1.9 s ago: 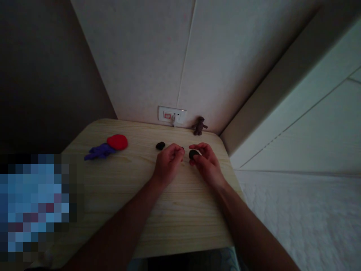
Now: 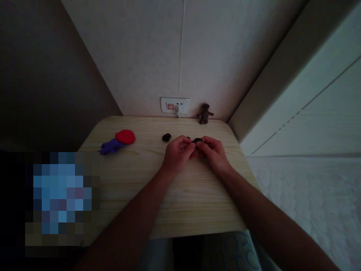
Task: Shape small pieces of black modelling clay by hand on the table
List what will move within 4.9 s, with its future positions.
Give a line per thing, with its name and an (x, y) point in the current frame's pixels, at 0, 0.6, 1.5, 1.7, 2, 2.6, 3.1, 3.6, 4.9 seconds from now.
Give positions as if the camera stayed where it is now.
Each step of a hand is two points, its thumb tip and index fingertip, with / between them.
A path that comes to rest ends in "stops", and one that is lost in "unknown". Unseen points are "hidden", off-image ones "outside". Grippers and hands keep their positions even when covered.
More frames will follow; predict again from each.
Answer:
flattened black clay disc: (197, 141) (197, 142) (181, 137) (183, 138) (183, 139) (183, 139) (183, 139) (183, 137) (185, 136)
left hand: (197, 144)/(192, 146) (194, 143)/(191, 148) (176, 133)/(180, 135) (177, 134)/(180, 137) (176, 133)/(180, 138) (173, 134)/(182, 137) (173, 134)/(182, 137) (182, 134)/(183, 136) (184, 135)/(184, 136)
right hand: (195, 142)/(199, 149) (194, 142)/(197, 150) (179, 139)/(177, 139) (181, 139)/(179, 139) (181, 140)/(179, 140) (181, 141)/(178, 141) (181, 140)/(179, 142) (183, 138)/(178, 136) (182, 138)/(179, 137)

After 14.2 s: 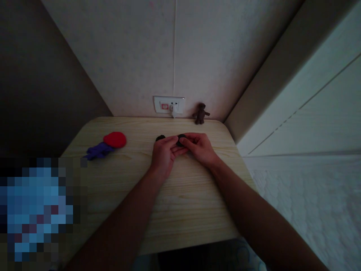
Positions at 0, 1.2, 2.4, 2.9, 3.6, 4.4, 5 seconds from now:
right hand: (178, 141)/(176, 141) (179, 135)/(181, 134) stops

